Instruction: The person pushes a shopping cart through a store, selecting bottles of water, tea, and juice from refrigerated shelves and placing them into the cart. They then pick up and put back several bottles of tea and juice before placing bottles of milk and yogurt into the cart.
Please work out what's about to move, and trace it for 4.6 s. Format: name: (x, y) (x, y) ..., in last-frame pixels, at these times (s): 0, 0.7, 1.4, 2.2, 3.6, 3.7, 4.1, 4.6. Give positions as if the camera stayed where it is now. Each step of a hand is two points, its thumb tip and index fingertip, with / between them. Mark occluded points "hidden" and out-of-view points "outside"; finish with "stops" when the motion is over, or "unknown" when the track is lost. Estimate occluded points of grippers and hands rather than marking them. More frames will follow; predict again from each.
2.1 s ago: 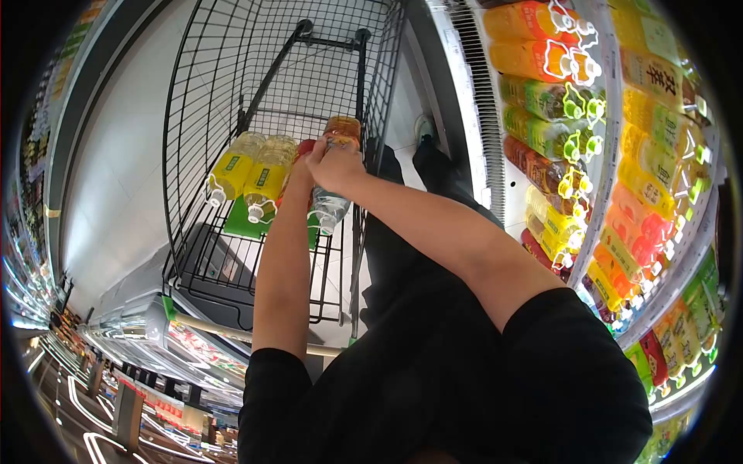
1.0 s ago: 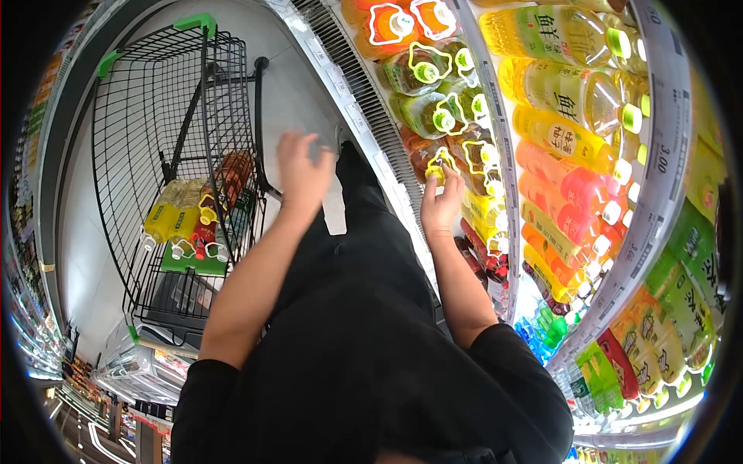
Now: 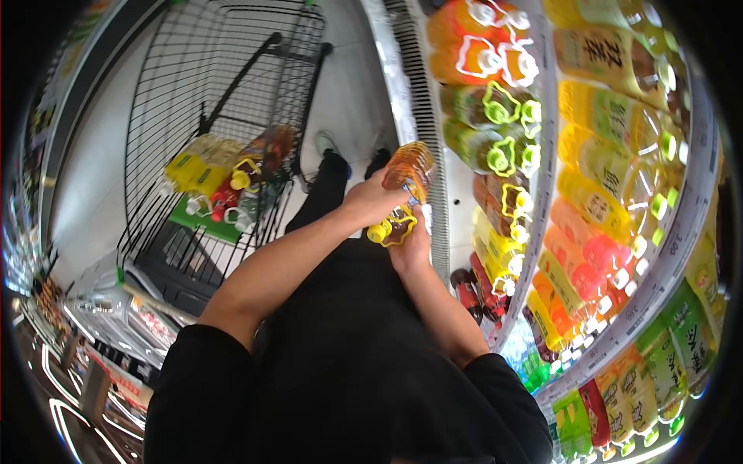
large iced tea bottle with yellow cap: (403, 188) (187, 154) (228, 152) (232, 160) stops
large green tea bottle: (476, 148) (476, 148) (476, 148) (471, 149) (192, 146) (172, 150) (203, 158) (219, 148)
left hand: (407, 196)/(390, 174) (166, 170)/(171, 157) (219, 149)/(220, 151) (378, 125)/(372, 108) (159, 202)/(153, 181) (137, 188)/(142, 174) (181, 154)/(189, 156) (193, 140)/(203, 151)
right hand: (417, 207)/(397, 200) (183, 174)/(207, 152) (198, 195)/(208, 176) (466, 172)/(495, 163) (168, 197)/(181, 156) (156, 178)/(168, 146) (190, 177)/(196, 159) (198, 195)/(190, 180)

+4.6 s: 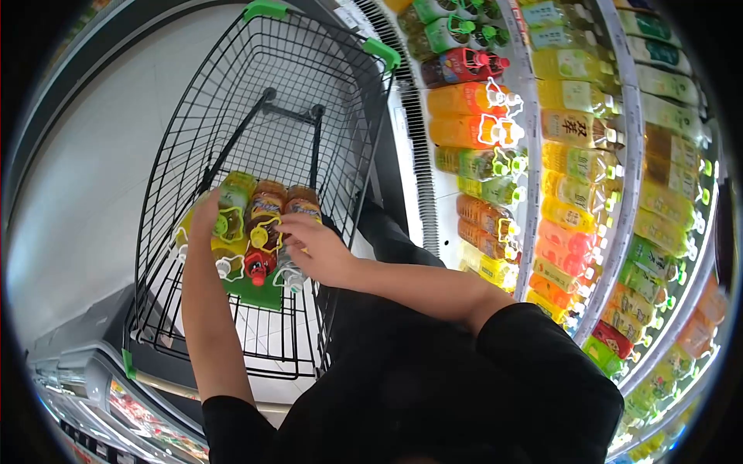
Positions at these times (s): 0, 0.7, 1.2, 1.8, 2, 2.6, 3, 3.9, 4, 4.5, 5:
large green tea bottle: (232, 203) (219, 215) (219, 215) (219, 215) (219, 215) (219, 215) (238, 211) (231, 218) (231, 218) (226, 220) (227, 202)
large orange juice bottle: (467, 130) (466, 130) (450, 134) (444, 147) (450, 135) (225, 181) (200, 188) (193, 198) (199, 199) (200, 206) (194, 193)
left hand: (215, 189)/(220, 204) (376, 121)/(369, 101) (470, 125)/(452, 124) (461, 148)/(440, 136) (470, 170)/(436, 135) (205, 205)/(204, 206) (225, 221)/(205, 221) (222, 222)/(203, 223) (223, 222)/(205, 223) (224, 220)/(207, 222) (270, 218)/(246, 209)
right hand: (294, 245)/(281, 228) (485, 132)/(500, 123) (471, 150)/(482, 137) (473, 148)/(455, 142) (473, 166)/(466, 146) (214, 171)/(214, 177) (174, 175)/(182, 196) (167, 191)/(183, 204) (176, 188)/(194, 197) (192, 197)/(204, 194) (346, 200)/(351, 189)

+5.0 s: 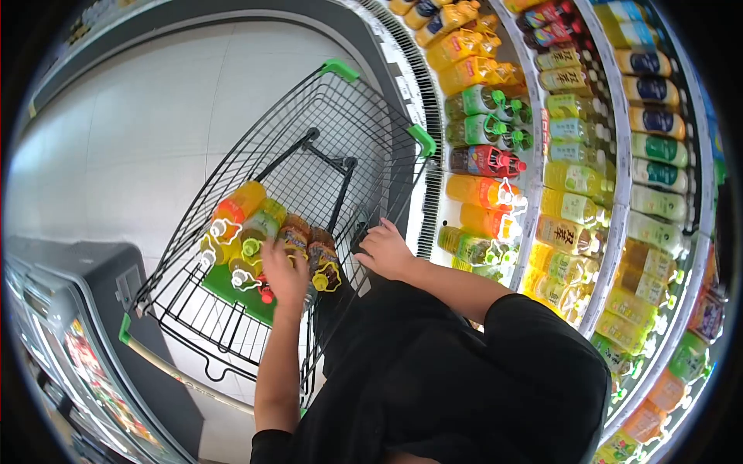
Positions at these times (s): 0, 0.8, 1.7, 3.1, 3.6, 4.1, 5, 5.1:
left hand: (299, 252)/(282, 239) (352, 255)/(349, 238) (331, 250)/(322, 232) (567, 411)/(579, 403) (573, 403)/(590, 392) (561, 424)/(575, 419) (549, 423)/(562, 417) (550, 421)/(562, 415)
right hand: (360, 257)/(366, 249) (405, 262)/(408, 252) (447, 388)/(448, 385) (539, 440)/(550, 438) (560, 417)/(568, 423) (548, 437)/(555, 444) (536, 440)/(548, 443) (537, 438)/(550, 440)

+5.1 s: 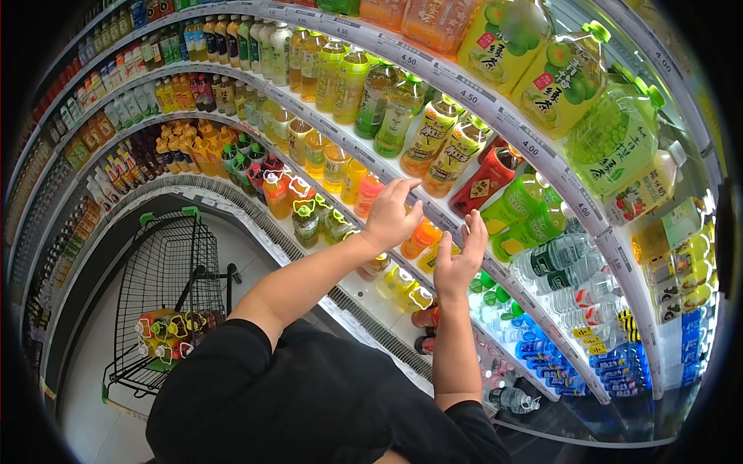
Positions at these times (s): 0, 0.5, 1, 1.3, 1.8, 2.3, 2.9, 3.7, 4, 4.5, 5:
small tea bottle with lime cap: (297, 60) (297, 60) (297, 60) (297, 60) (297, 60) (299, 61) (276, 82) (162, 270) (165, 286) (200, 307) (196, 305)
small tea bottle with lime cap: (313, 67) (313, 67) (313, 67) (313, 67) (313, 67) (316, 71) (298, 95) (180, 265) (183, 289) (208, 302) (189, 280)
left hand: (420, 203)/(417, 181) (360, 160)/(359, 147) (316, 103)/(318, 93) (282, 53)/(282, 44) (275, 44)/(281, 37) (303, 39)/(296, 36) (272, 73)/(269, 64) (159, 263)/(146, 256) (159, 278)/(152, 273) (194, 308)/(192, 299) (190, 304)/(186, 299)
right hand: (448, 233)/(474, 212) (379, 194)/(400, 171) (323, 128)/(340, 101) (285, 85)/(299, 59) (298, 46)/(312, 30) (303, 44)/(321, 42) (270, 86)/(285, 70) (171, 267)/(163, 254) (172, 288)/(165, 280) (200, 303)/(199, 303) (179, 280)/(177, 279)

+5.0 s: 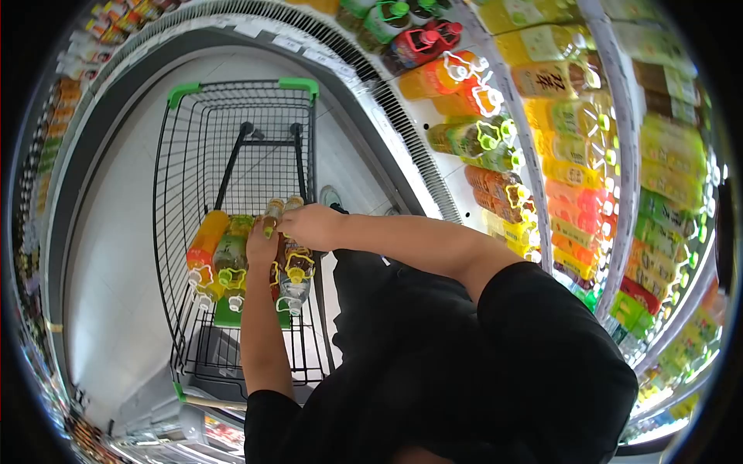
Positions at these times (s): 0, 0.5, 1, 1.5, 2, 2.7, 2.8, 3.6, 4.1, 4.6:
left hand: (275, 230)/(263, 216) (328, 224)/(324, 218) (512, 283)/(510, 278) (525, 282)/(521, 276) (543, 293)/(540, 284) (549, 273)/(551, 263) (555, 266)/(556, 254) (576, 235)/(576, 217) (572, 234)/(572, 216) (560, 212)/(558, 192)
right hand: (297, 237)/(287, 231) (450, 262)/(447, 254) (492, 297)/(493, 290) (502, 301)/(504, 296) (527, 296)/(530, 289) (550, 282)/(551, 273) (556, 280)/(556, 270) (592, 230)/(597, 224) (594, 223)/(585, 222) (587, 239)/(604, 237)

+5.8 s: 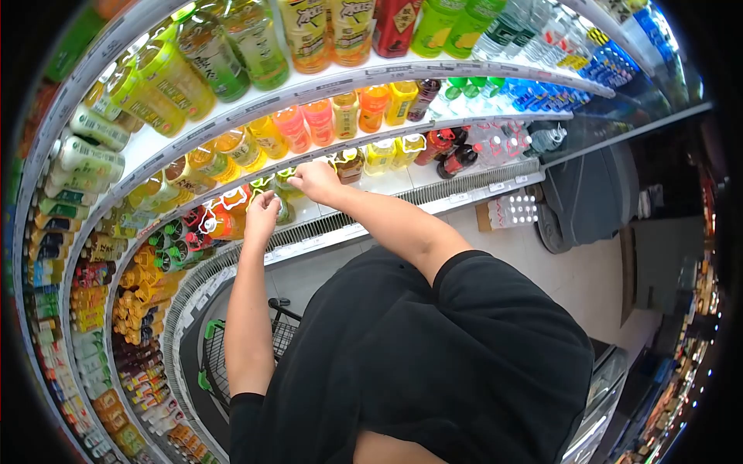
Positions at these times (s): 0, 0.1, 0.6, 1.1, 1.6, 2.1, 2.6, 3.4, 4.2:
small yellow bottle with white cap: (401, 102) (401, 102) (401, 102) (401, 102) (398, 102) (408, 100) (404, 129) (311, 312) (314, 399)
left hand: (277, 197)/(274, 191) (287, 197)/(283, 190) (327, 190)/(322, 181) (347, 178)/(340, 171) (380, 166)/(369, 158) (412, 157)/(402, 150) (401, 124)/(414, 127) (311, 317)/(316, 307) (310, 409)/(318, 407)
right hand: (288, 179)/(299, 181) (306, 178)/(318, 183) (364, 169)/(366, 169) (400, 137)/(402, 128) (397, 86)/(403, 82) (405, 98)/(412, 88) (417, 154)/(417, 137) (341, 316)/(327, 327) (301, 368)/(291, 373)

